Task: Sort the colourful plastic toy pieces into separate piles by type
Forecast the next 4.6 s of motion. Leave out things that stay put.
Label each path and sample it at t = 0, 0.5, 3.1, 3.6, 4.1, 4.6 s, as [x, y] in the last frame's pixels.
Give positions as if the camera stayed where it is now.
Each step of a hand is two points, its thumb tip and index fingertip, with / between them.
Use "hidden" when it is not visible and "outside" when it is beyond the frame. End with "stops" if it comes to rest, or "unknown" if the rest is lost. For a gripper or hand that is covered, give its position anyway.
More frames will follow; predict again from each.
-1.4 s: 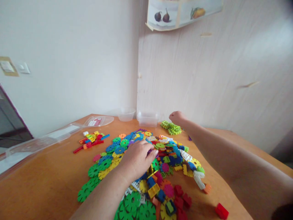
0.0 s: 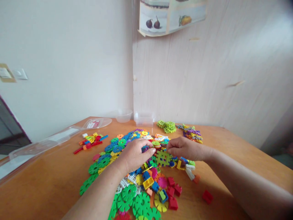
lime green lattice piece: [163, 158] [159, 148] hidden hidden hidden hidden
left hand: [154, 149]/[154, 149] [153, 149]/[150, 156] [118, 124]/[118, 125] [115, 125]/[115, 127] [113, 125]/[114, 126] [117, 126]/[118, 127]
right hand: [169, 152]/[171, 156] [166, 144]/[167, 148] [164, 118]/[164, 120] [141, 133]/[136, 131] [145, 137]/[144, 137] [147, 137]/[144, 130]

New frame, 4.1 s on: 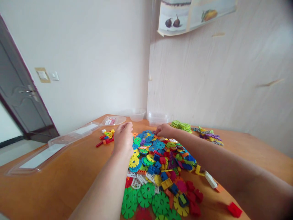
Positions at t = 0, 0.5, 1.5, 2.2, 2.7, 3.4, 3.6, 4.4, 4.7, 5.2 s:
purple lattice piece: [155, 132] [156, 132] [172, 143] [216, 128] [211, 131] [215, 134] [215, 134] [215, 134] hidden hidden
purple lattice piece: hidden hidden [172, 160] [172, 160] [172, 160] [170, 159] [169, 154] [176, 145] [188, 132] [215, 125]
left hand: [132, 123]/[132, 123] [136, 123]/[136, 125] [164, 137]/[162, 139] [164, 134]/[161, 136] [166, 139]/[164, 140] [172, 166]/[173, 156] [169, 160]/[171, 154] [170, 147]/[173, 142] [166, 137]/[163, 132] [154, 128]/[150, 128]
right hand: [158, 136]/[157, 137] [161, 137]/[158, 130] [173, 146]/[168, 142] [216, 129]/[217, 132] [215, 129]/[215, 132] [186, 149]/[180, 145] [187, 150]/[183, 146] [181, 141]/[178, 144] [191, 128]/[189, 131] [219, 129]/[216, 129]

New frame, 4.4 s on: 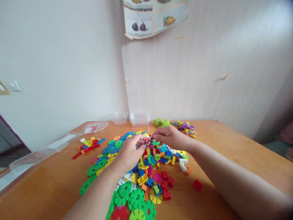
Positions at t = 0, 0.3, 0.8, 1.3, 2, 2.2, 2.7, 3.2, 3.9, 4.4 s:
purple lattice piece: [149, 142] [158, 129] [186, 119] [184, 126] [189, 126] [191, 127] [191, 127] [191, 127] [188, 126] [188, 127]
left hand: [146, 145]/[149, 140] [140, 137]/[139, 132] [129, 130]/[128, 130] stops
right hand: [155, 138]/[154, 141] [163, 125]/[163, 127] [191, 121]/[190, 122] [189, 125]/[189, 127] [196, 124]/[193, 122] [202, 125]/[200, 123] [194, 126]/[195, 130] [198, 129]/[196, 131] [194, 128]/[192, 129] [194, 127]/[194, 125]

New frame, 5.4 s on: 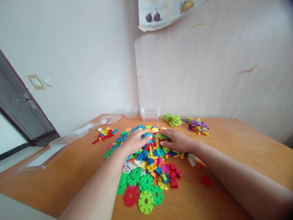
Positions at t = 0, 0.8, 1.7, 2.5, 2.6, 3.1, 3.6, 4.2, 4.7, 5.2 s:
small lime green toy piece: hidden hidden [168, 136] [161, 135] [161, 135] [166, 137] [170, 138] hidden hidden hidden
left hand: [151, 137]/[147, 133] [153, 143]/[155, 141] [152, 139]/[156, 140] [157, 142]/[159, 137] [156, 141]/[158, 137] [152, 137]/[154, 134] [139, 129]/[140, 128] [140, 136]/[140, 132] [143, 140]/[145, 140] [143, 133]/[145, 134]
right hand: [161, 144]/[158, 132] [171, 143]/[170, 143] [170, 140]/[167, 139] [165, 139]/[164, 136] [164, 139]/[163, 137] [171, 139]/[168, 138] [173, 138]/[173, 140] [173, 140]/[179, 142] [175, 140]/[180, 143] [172, 131]/[172, 133]

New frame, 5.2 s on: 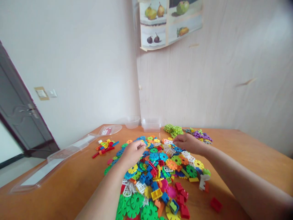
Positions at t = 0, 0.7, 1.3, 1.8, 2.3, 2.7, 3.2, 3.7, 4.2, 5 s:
blue stick piece: hidden hidden [154, 137] [127, 138] [121, 140] [117, 142] hidden hidden hidden hidden
left hand: [146, 147]/[147, 148] [119, 137]/[119, 137] [106, 139]/[107, 139] [114, 137]/[114, 139] [78, 150]/[82, 147] unknown
right hand: [175, 144]/[175, 146] [160, 140]/[154, 140] [156, 139]/[155, 138] [127, 139]/[128, 138] unknown

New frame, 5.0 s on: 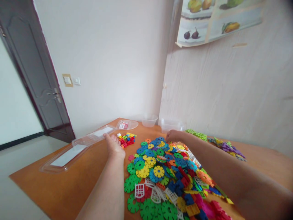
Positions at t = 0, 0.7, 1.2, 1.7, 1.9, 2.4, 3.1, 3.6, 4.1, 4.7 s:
right hand: [168, 143]/[168, 143] [168, 142]/[168, 142] [140, 138]/[142, 139] [137, 133]/[137, 134] [151, 133]/[152, 133] [165, 145]/[164, 144] [165, 141]/[165, 141] unknown

